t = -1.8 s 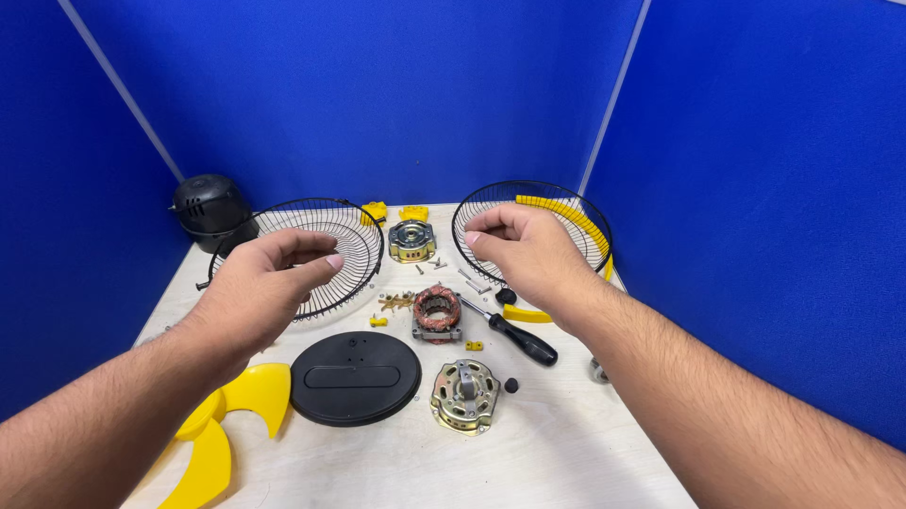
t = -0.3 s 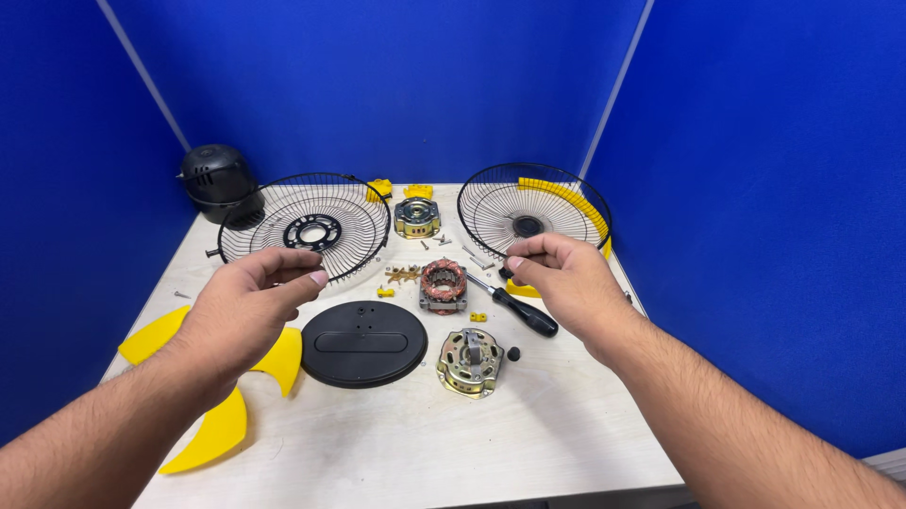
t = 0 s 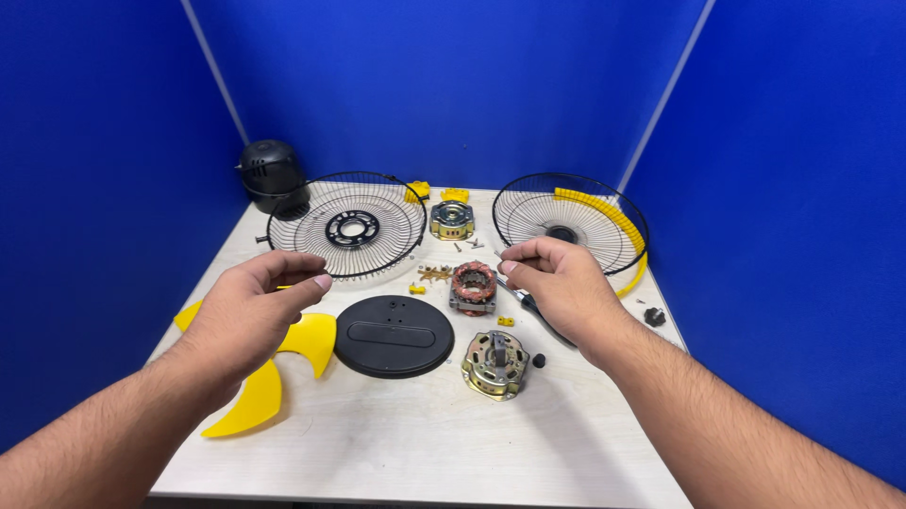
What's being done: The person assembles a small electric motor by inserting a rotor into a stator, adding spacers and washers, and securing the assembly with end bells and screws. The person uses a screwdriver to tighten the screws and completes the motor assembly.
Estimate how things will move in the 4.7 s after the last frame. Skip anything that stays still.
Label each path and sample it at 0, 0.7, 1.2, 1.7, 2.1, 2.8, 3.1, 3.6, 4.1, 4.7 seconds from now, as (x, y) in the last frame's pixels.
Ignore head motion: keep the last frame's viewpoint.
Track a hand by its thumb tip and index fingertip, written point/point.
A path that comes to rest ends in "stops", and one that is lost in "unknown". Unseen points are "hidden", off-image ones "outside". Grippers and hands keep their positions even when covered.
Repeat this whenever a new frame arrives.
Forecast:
left hand: (329, 276)/(321, 268) (333, 271)/(325, 265) (405, 263)/(398, 256) (419, 252)/(413, 247) (382, 244)/(379, 241) (406, 237)/(405, 234) (456, 246)/(452, 245) (454, 266)/(444, 265) (418, 263)/(405, 259) (377, 246)/(351, 219)
right hand: (507, 268)/(504, 261) (501, 254)/(498, 248) (598, 269)/(593, 262) (602, 263)/(599, 259) (555, 248)/(555, 241) (608, 258)/(619, 245) (665, 284)/(671, 272) (636, 337)/(641, 336) (584, 290)/(587, 296) (544, 270)/(552, 251)

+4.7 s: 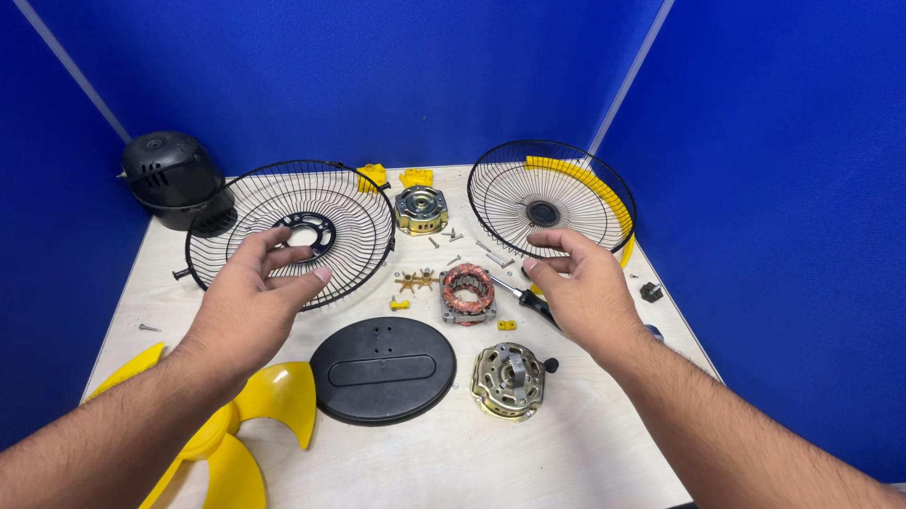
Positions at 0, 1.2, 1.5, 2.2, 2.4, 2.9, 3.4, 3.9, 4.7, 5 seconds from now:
motor stator with copper windings: (467, 294) (467, 294) (467, 294) (452, 289) (458, 286) (438, 232) (401, 257) (399, 275) (393, 274) (373, 275)
left hand: (327, 269)/(283, 234) (391, 280)/(376, 276) (392, 292)/(378, 288) (329, 291)/(320, 292) (302, 276)/(306, 275) (392, 289)/(352, 223) (431, 315)/(370, 193) (419, 335)/(374, 265) (350, 265)/(380, 265) (357, 264)/(358, 260)
right hand: (528, 266)/(531, 239) (541, 321)/(548, 305) (503, 313)/(518, 317) (455, 324)/(459, 296) (453, 298)/(466, 280) (475, 217)/(444, 229) (452, 236)/(424, 255) (402, 281)/(427, 237) (395, 320)/(412, 244) (411, 299)/(424, 248)

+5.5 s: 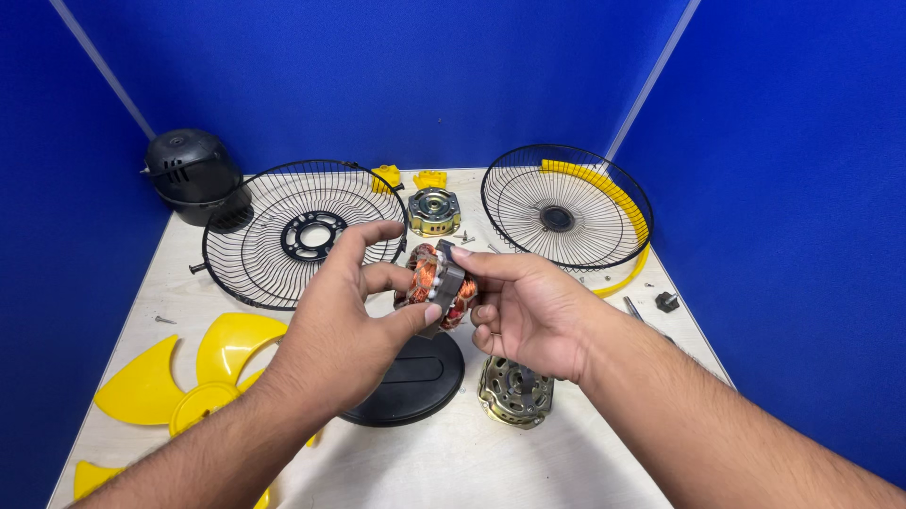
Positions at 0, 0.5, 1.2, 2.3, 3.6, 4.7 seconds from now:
motor stator with copper windings: (442, 286) (427, 272) (403, 284) (416, 271) (432, 295) (334, 311)
left hand: (438, 313)/(394, 228) (398, 257)/(404, 255) (410, 278)/(371, 235) (436, 353)/(394, 237) (447, 352)/(391, 294) (325, 271)/(345, 303)
right hand: (461, 249)/(461, 275) (430, 295)/(426, 273) (437, 285)/(445, 270) (478, 256)/(461, 244) (447, 276)/(453, 256) (505, 245)/(495, 265)

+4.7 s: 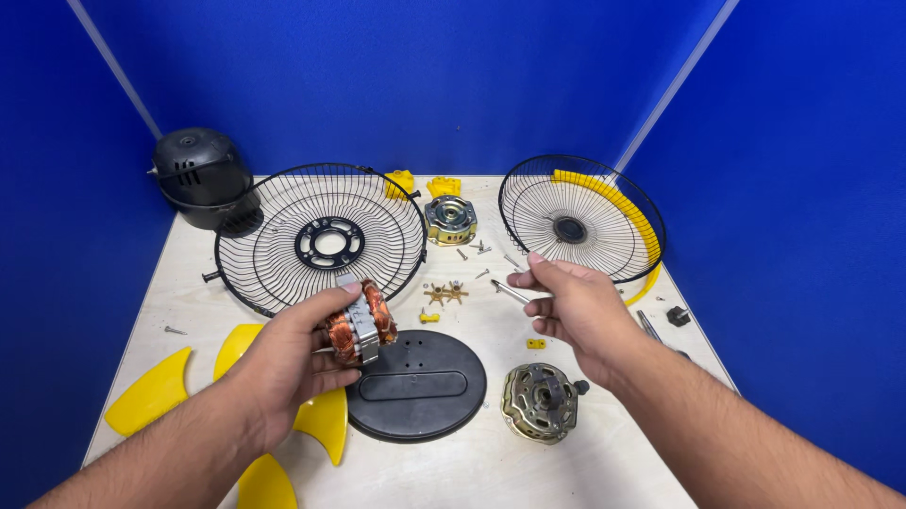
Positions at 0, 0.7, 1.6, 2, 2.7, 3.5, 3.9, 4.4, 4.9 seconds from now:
motor stator with copper windings: (360, 322) (482, 317) (482, 308) (455, 307) (404, 301) (453, 311) (475, 316) (477, 299) (476, 285)
silver rotor with shaft: (671, 352) (671, 352) (683, 361) (638, 311) (524, 304) (502, 305) (517, 304) (512, 292) (516, 278)
left hand: (354, 283)/(368, 313) (509, 302)/(464, 317) (502, 285)/(462, 308) (458, 275)/(456, 303) (380, 261)/(425, 282) (429, 271)/(457, 299) (465, 280)/(479, 308) (475, 275)/(474, 297) (483, 271)/(463, 281)
right hand: (532, 259)/(518, 277) (655, 348)/(667, 336) (662, 360)/(678, 346) (646, 290)/(629, 284) (505, 320)/(501, 275) (491, 328)/(497, 281) (523, 321)/(515, 295) (528, 298)/(510, 290) (532, 277)/(514, 272)

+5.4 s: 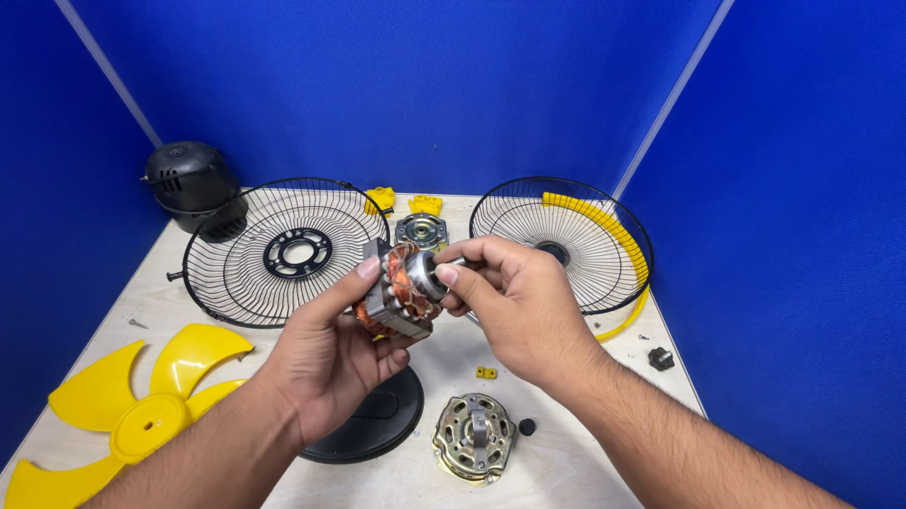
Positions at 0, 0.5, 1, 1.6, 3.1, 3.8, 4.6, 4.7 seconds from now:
motor stator with copper windings: (394, 290) (367, 289) (385, 295) (385, 295) (427, 317) (425, 333) stops
silver rotor with shaft: (426, 274) (450, 240) (413, 282) (414, 283) (425, 314) (424, 330) (418, 326) (417, 326)
left hand: (366, 261)/(402, 283) (321, 252)/(387, 269) (345, 260)/(398, 287) (355, 264)/(390, 288) (393, 275)/(417, 343) (404, 267)/(410, 346) (396, 265)/(424, 327) (395, 267)/(425, 330)
right hand: (445, 273)/(434, 265) (472, 232)/(464, 229) (427, 282)/(422, 274) (433, 284)/(425, 277) (449, 270)/(420, 304) (446, 267)/(427, 342) (436, 273)/(417, 333) (434, 272)/(419, 333)

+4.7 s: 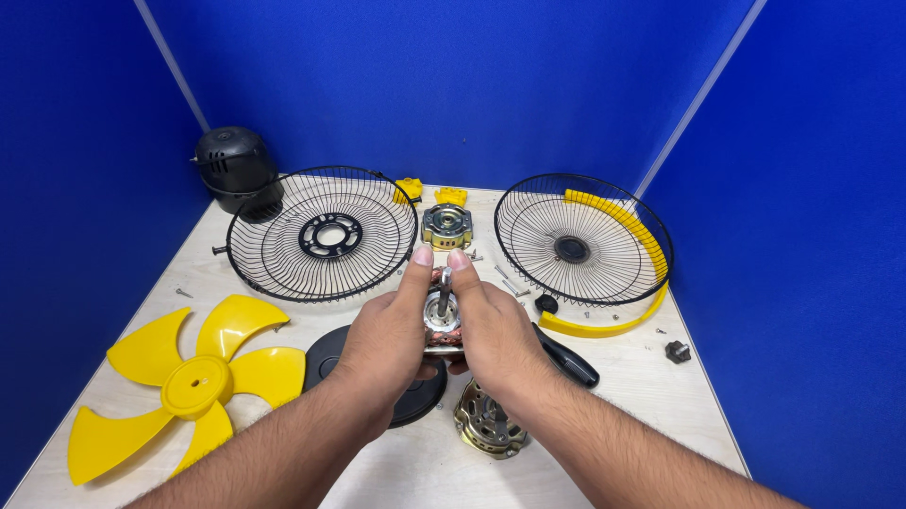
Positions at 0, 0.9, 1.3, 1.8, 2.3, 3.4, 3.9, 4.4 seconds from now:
motor stator with copper windings: (443, 317) (444, 312) (449, 310) (407, 297) (440, 308) (454, 318) stops
silver rotor with shaft: (442, 310) (450, 308) (450, 308) (419, 304) (451, 317) stops
left hand: (425, 251)/(449, 314) (434, 272)/(447, 315) (435, 298)/(437, 311) (428, 319)/(385, 304) (463, 332)/(410, 313) (390, 278)/(395, 308) (400, 309)/(394, 300) (408, 301)/(408, 292)
right hand: (462, 258)/(442, 317) (478, 256)/(440, 300) (485, 255)/(438, 295) (456, 306)/(462, 338) (485, 326)/(486, 340) (502, 321)/(513, 316) (485, 310)/(484, 295) (462, 323)/(471, 302)

